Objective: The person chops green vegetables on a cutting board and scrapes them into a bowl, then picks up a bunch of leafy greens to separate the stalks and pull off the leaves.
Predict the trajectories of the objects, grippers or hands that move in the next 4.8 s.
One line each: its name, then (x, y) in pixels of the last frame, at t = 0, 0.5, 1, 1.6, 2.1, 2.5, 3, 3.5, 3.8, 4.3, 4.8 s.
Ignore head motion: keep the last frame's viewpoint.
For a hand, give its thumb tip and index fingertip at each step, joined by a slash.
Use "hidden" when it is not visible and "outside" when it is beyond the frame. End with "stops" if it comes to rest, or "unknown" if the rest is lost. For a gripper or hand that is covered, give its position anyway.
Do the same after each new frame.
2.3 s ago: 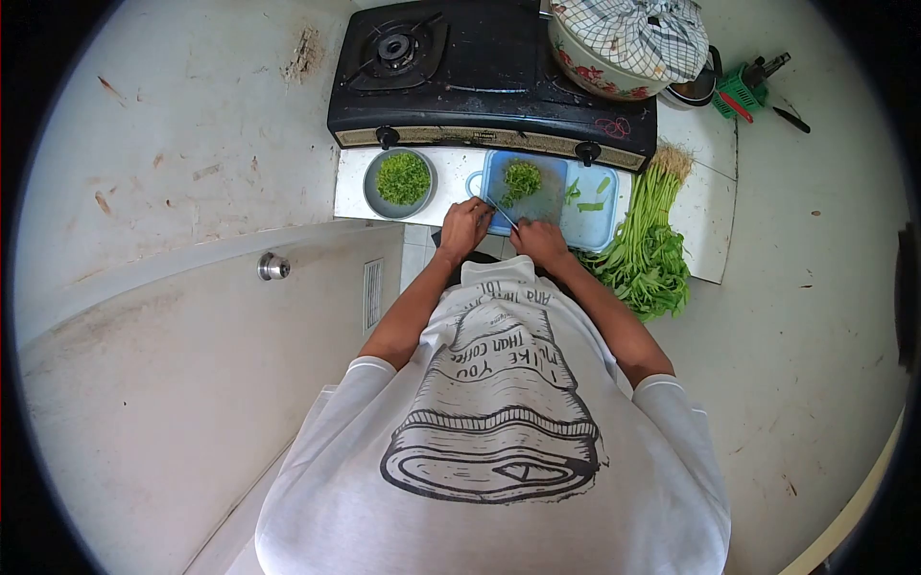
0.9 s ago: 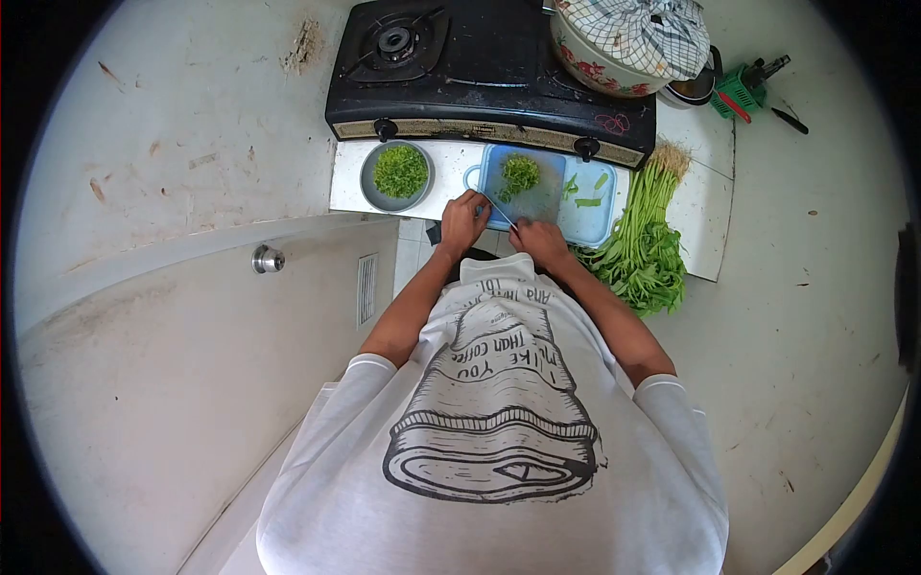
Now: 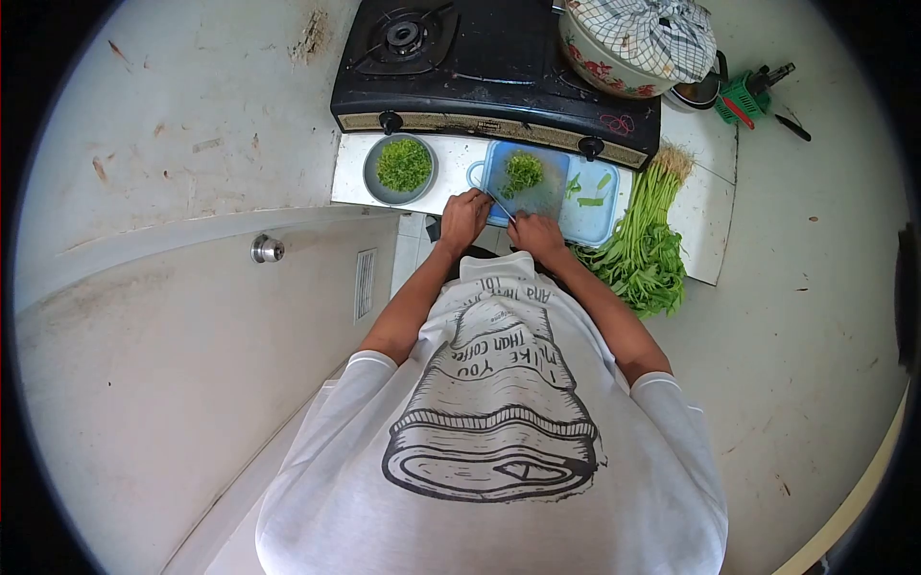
kitchen knife with red handle: (505, 208) (505, 212) (510, 196) (521, 189) (533, 193) (525, 206) (534, 179) (544, 177) (563, 216) (602, 259) (604, 258)
left hand: (489, 206)/(489, 203) (489, 207)/(489, 203) (485, 210)/(489, 206) (505, 199)/(511, 180) (503, 191)/(503, 154) (478, 178)/(478, 158) (492, 174)/(487, 147) (509, 182)/(506, 148) (533, 182)/(535, 174) (592, 193)/(606, 196) (599, 190)/(607, 186)
right hand: (511, 224)/(523, 225) (510, 226)/(521, 228) (516, 216)/(529, 218) (527, 210)/(543, 211) (545, 210)/(556, 213) (542, 219)/(551, 222) (543, 191)/(553, 197) (552, 196)/(553, 213) (570, 235)/(564, 248) (600, 280)/(587, 288) (601, 279)/(589, 286)

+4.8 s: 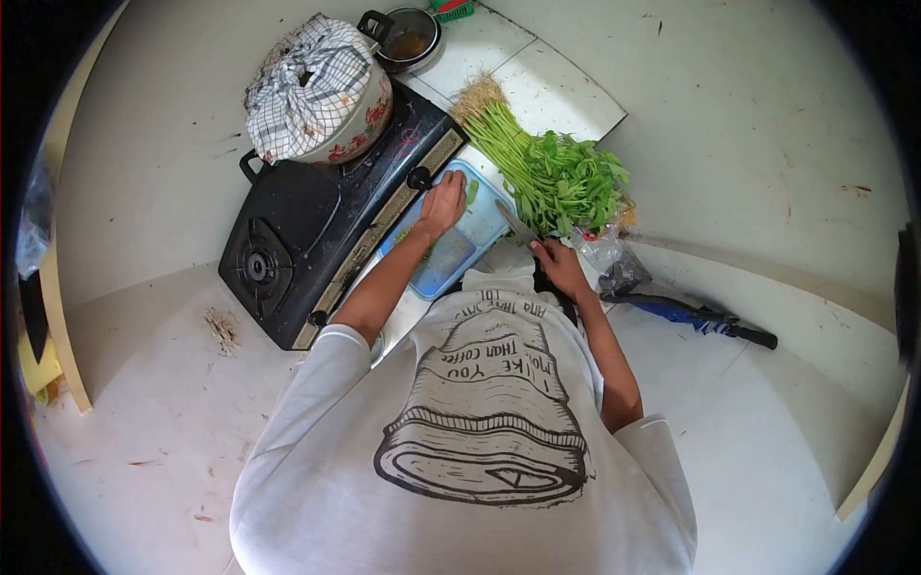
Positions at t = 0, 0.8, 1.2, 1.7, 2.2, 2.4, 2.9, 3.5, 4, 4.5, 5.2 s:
kitchen knife with red handle: (520, 227) (517, 213) (518, 214) (508, 161) (436, 164) (421, 178) (409, 193) (396, 202) (376, 221) (376, 212) (381, 223)
small bunch of green stalk pieces: (469, 188) (467, 182) (478, 190) (474, 216) (446, 235) (441, 243) (433, 249) (420, 264) (409, 269) (414, 265) (421, 278)
left hand: (461, 192)/(461, 183) (464, 174)/(461, 174) (472, 178)/(463, 174) (474, 207)/(463, 184) (436, 222)/(420, 206) (427, 235)/(416, 223) (425, 261)/(419, 252) (420, 272)/(411, 261) (389, 279)/(391, 269) (398, 273)/(400, 268) (409, 279)/(408, 273)
right hand: (534, 244)/(538, 254) (532, 228)/(537, 241) (532, 230)/(539, 243) (499, 199)/(513, 206) (441, 212)/(447, 206) (431, 226)/(436, 217) (419, 241)/(422, 231) (409, 249)/(413, 239) (402, 261)/(407, 250) (401, 253)/(403, 245) (407, 252)/(411, 246)

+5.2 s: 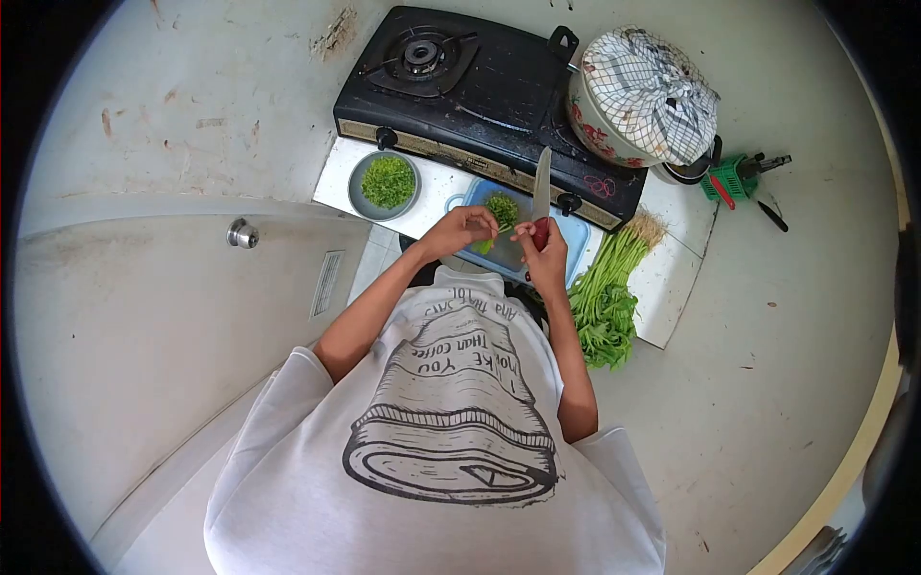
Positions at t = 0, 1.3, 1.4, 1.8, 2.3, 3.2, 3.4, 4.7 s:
kitchen knife with red handle: (541, 196) (489, 251) (489, 252) (485, 245) (483, 246) (478, 240) stops
left hand: (491, 238)/(495, 233) (465, 239)/(473, 230) (465, 240)/(473, 230) (464, 242)/(473, 231) (464, 242)/(472, 233) stops
right hand: (522, 229)/(527, 231) (494, 274)/(507, 275) (493, 274)/(506, 275) (486, 264)/(498, 268) (483, 271)/(496, 273) (477, 262)/(491, 263) stops

